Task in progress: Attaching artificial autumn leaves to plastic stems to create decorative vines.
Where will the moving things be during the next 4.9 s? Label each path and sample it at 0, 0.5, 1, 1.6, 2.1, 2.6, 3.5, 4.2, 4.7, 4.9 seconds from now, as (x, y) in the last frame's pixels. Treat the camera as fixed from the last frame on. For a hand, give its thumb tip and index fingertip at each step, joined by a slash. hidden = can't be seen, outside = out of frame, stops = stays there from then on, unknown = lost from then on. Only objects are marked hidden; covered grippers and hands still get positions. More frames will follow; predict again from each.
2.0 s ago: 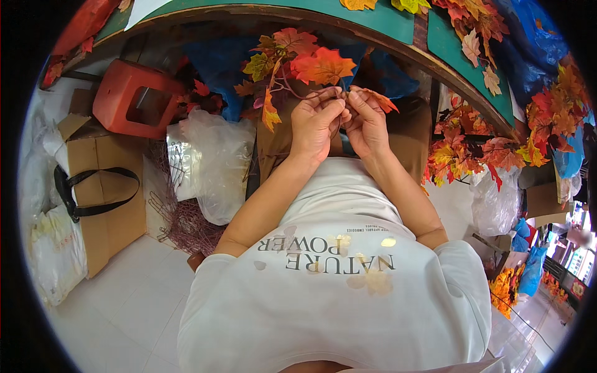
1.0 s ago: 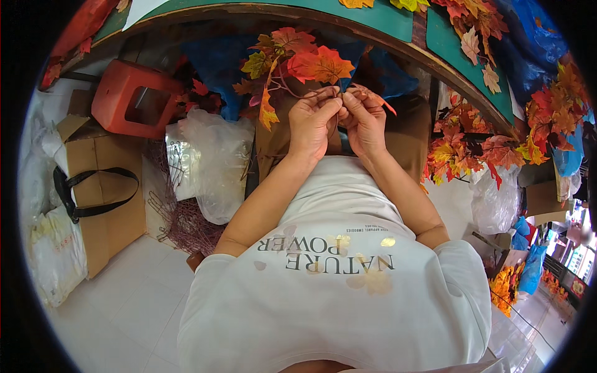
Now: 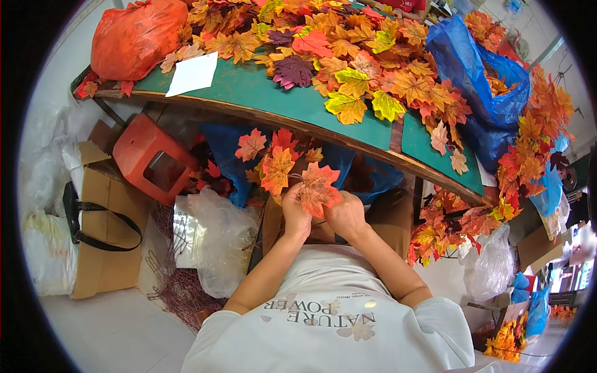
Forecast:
brown plastic vine with autumn leaves: (282, 166) (277, 159) (270, 154) (279, 155) (281, 154) (282, 157) (277, 165) (265, 164) (256, 172) (264, 168)
orange and coral leaf sprig: (298, 180) (261, 167) (254, 162) (262, 161) (266, 164) (279, 169) hidden hidden hidden hidden
clear plastic bag: hidden hidden hidden hidden hidden hidden (336, 215) (325, 220) (321, 223) (335, 206)
left hand: (317, 191)/(315, 183) (284, 171)/(288, 167) (278, 166)/(283, 159) (283, 169)/(289, 164) (289, 172)/(293, 168) (301, 180)/(304, 176) (281, 192)/(283, 191) (278, 194)/(281, 193) (277, 199)/(280, 197) (281, 195)/(286, 194)
right hand: (324, 205)/(324, 198) (364, 108)/(369, 85) (344, 100)/(350, 84) (353, 109)/(352, 92) (381, 100)/(385, 82) (395, 78)/(395, 71) (349, 221)/(348, 217) (329, 239)/(322, 229) (327, 217)/(324, 204) (352, 205)/(346, 197)

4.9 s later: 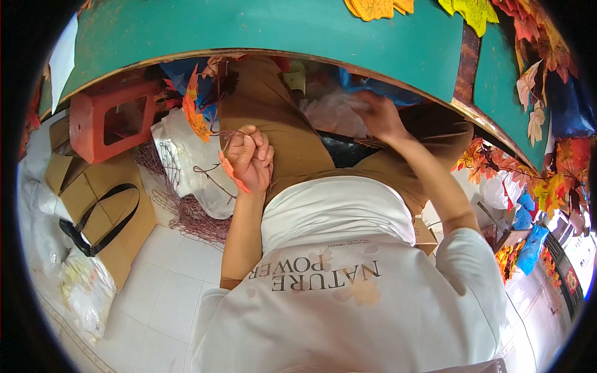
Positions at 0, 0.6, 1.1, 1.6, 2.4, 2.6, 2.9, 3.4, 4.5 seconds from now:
brown plastic vine with autumn leaves: (207, 107) (288, 116) (279, 110) (289, 114) (302, 123) (293, 122) (260, 125) (274, 126) (231, 112)
clear plastic bag: (336, 114) (350, 144) (330, 147) (367, 152) (372, 163) (357, 160) (352, 161) (356, 162) (413, 328)
bunch of yellow-orange leaves: hidden hidden hidden (367, 136) hidden hidden hidden hidden (507, 202)
left hand: (244, 138)/(251, 133) (306, 159)/(311, 166) (302, 156)/(305, 161) (307, 166)/(309, 175) (313, 204)/(322, 208) (310, 215)/(321, 219) (290, 231)/(298, 240) (304, 211)/(309, 221) (234, 149)/(246, 141)
right hand: (360, 112)/(351, 99) (359, 192)/(352, 182) (333, 118)/(325, 94) (398, 89)/(394, 83) (335, 122)/(331, 121) (349, 146)/(344, 144) (336, 133)/(331, 130) (328, 121)/(325, 118) (526, 231)/(538, 220)

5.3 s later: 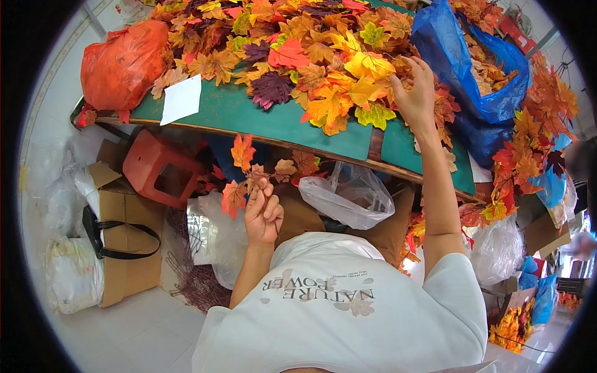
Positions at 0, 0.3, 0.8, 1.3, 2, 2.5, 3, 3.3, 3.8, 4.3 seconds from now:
brown plastic vine with autumn leaves: (261, 173) (272, 173) (277, 164) (297, 158) (302, 160) (303, 156) (302, 159) (306, 162) (308, 158) (303, 162)
yellow leaf sprig with red tips: hidden hidden (365, 72) (337, 144) (340, 147) (345, 151) (340, 160) (344, 167) (347, 164) (336, 167)
left hand: (259, 191)/(264, 179) (283, 188)/(286, 172) (298, 180)/(300, 164) (326, 170)/(321, 149) (330, 169)/(325, 151) (329, 168)/(325, 150) (324, 176)/(322, 154) (324, 177)/(322, 156) (327, 175)/(327, 166) (320, 175)/(319, 167)
right hand: (393, 77)/(400, 57) (347, 94)/(340, 79) (369, 67)/(367, 62) (338, 157)/(337, 152) (342, 161)/(341, 160) (336, 166)/(340, 160) (327, 170)/(332, 164) (334, 179)/(336, 169) (333, 177)/(335, 168) (326, 182)/(329, 169)

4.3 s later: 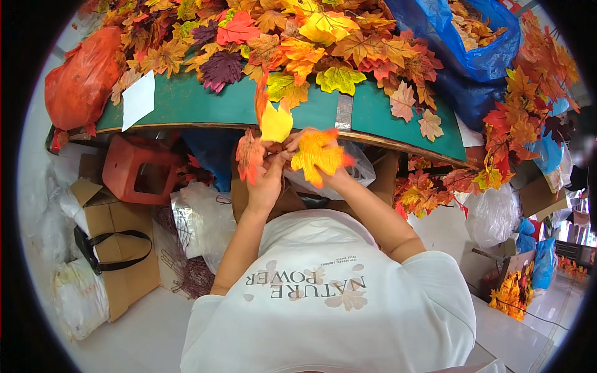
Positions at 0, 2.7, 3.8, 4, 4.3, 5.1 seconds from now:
brown plastic vine with autumn leaves: (263, 142) (208, 165) (185, 177) (186, 178) (192, 182) (167, 186)
clear plastic bag: (345, 174) (345, 174) (345, 174) (345, 174) (345, 174) (333, 165)
yellow leaf sprig with red tips: (300, 142) (172, 171) (144, 188) (144, 192) (148, 197) (123, 207)
left hand: (285, 153)/(283, 143) (178, 199)/(181, 194) (164, 218)/(164, 213) (169, 219)/(170, 217) (175, 230)/(177, 227) (139, 231)/(138, 226)

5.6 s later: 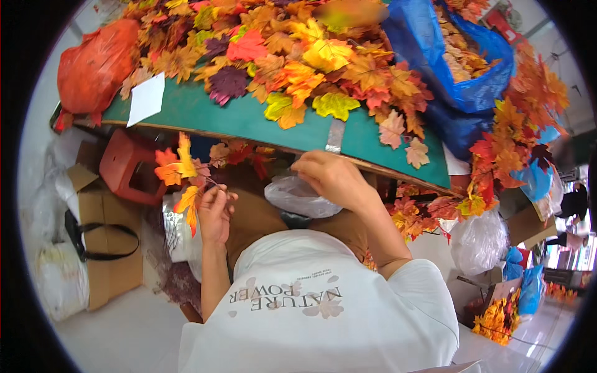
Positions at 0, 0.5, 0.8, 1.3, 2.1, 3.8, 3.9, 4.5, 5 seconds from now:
brown plastic vine with autumn leaves: (201, 173) (230, 170) (233, 169) (232, 168) (240, 162) (241, 171) (241, 171) (236, 169) (217, 171)
yellow leaf sprig with red tips: (188, 182) (211, 176) (210, 179) (213, 176) (220, 160) (223, 171) (223, 171) (213, 173) (191, 191)
orange-brown leaf sprig: hidden hidden hidden (411, 112) (304, 128) (286, 159) (286, 159) (271, 157) (208, 157)
left hand: (219, 193)/(221, 186) (237, 193)/(237, 184) (236, 194)/(237, 186) (244, 191)/(244, 183) (265, 177)/(261, 164) (271, 181)/(267, 167) (271, 181)/(267, 167) (257, 175)/(254, 165) (218, 180)/(225, 173)
right hand: (309, 176)/(304, 166) (405, 130)/(406, 129) (417, 113)/(423, 109) (419, 102)/(422, 95) (305, 144)/(305, 139) (283, 175)/(282, 168) (284, 175)/(282, 168) (275, 179)/(273, 166) (247, 194)/(240, 193)

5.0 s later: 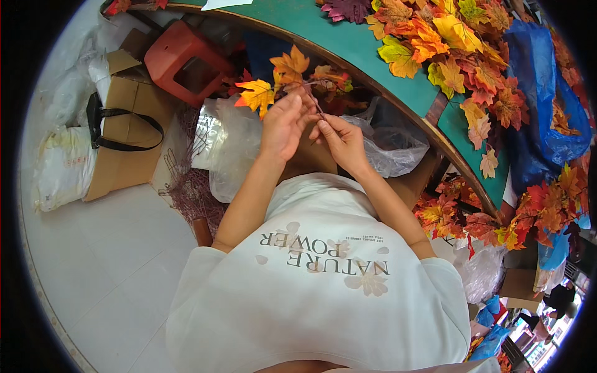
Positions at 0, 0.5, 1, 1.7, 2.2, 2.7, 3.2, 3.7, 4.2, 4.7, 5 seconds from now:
brown plastic vine with autumn leaves: (297, 86) (312, 86) (313, 105) (300, 91) (304, 90) (295, 87) (312, 87) (315, 88) (318, 90) (337, 81) (337, 82)
yellow leaf sprig with red tips: (257, 96) (286, 86) (296, 92) (286, 97) (291, 103) hidden hidden hidden hidden hidden hidden
orange-brown leaf sprig: (293, 67) (332, 79) (323, 123) (296, 64) (305, 65) (291, 64) (310, 70) (311, 73) (315, 74) (326, 69) hidden
red and purple leaf sprig: outside outside outside outside outside (362, 66) (356, 92) (357, 91) (360, 94) (375, 101) (366, 102)
left hand: (295, 94)/(305, 91) (313, 111)/(313, 99) (281, 137)/(283, 137) (288, 116)/(299, 109) (290, 117)/(299, 104) (328, 104)/(326, 92) (347, 116)/(343, 103) (348, 117)/(344, 103) (352, 119)/(348, 106) (358, 115)/(355, 102) (340, 111)/(341, 96)
right hand: (321, 122)/(312, 119) (316, 127)/(317, 117) outside (386, 0)/outside outside (376, 60)/(378, 53) (360, 105)/(360, 101) (362, 107)/(359, 106) (367, 108)/(361, 108) (366, 113)/(366, 111) (356, 107)/(357, 108)

